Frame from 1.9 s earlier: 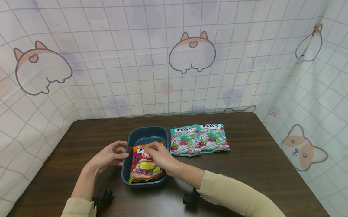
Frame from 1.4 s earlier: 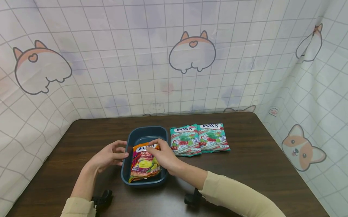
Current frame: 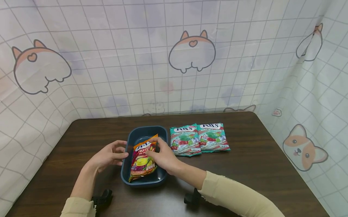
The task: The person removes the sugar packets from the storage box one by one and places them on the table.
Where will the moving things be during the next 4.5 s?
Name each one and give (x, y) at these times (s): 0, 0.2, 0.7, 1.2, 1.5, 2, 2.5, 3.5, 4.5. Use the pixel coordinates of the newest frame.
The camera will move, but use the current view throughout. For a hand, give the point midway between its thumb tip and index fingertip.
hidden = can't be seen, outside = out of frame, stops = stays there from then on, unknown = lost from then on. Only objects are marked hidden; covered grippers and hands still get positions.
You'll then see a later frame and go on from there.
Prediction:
orange Fox's Fruits candy packets: (144, 159) (143, 159) (144, 159) (143, 159) (142, 159) (142, 158) (143, 157) (147, 152) (167, 151)
right hand: (149, 144) (147, 146) (144, 148) (143, 149) (141, 150) (142, 152) (143, 152) (147, 147) (167, 145)

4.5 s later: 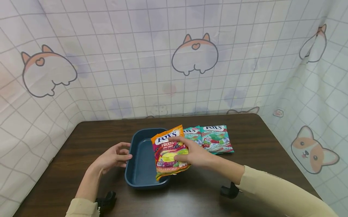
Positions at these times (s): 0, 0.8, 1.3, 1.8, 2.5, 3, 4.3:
orange Fox's Fruits candy packets: (170, 153) (191, 150) (201, 150) (214, 144) (228, 139) (239, 138) (248, 138)
right hand: (171, 146) (192, 143) (203, 142) (215, 137) (228, 133) (238, 131) (246, 132)

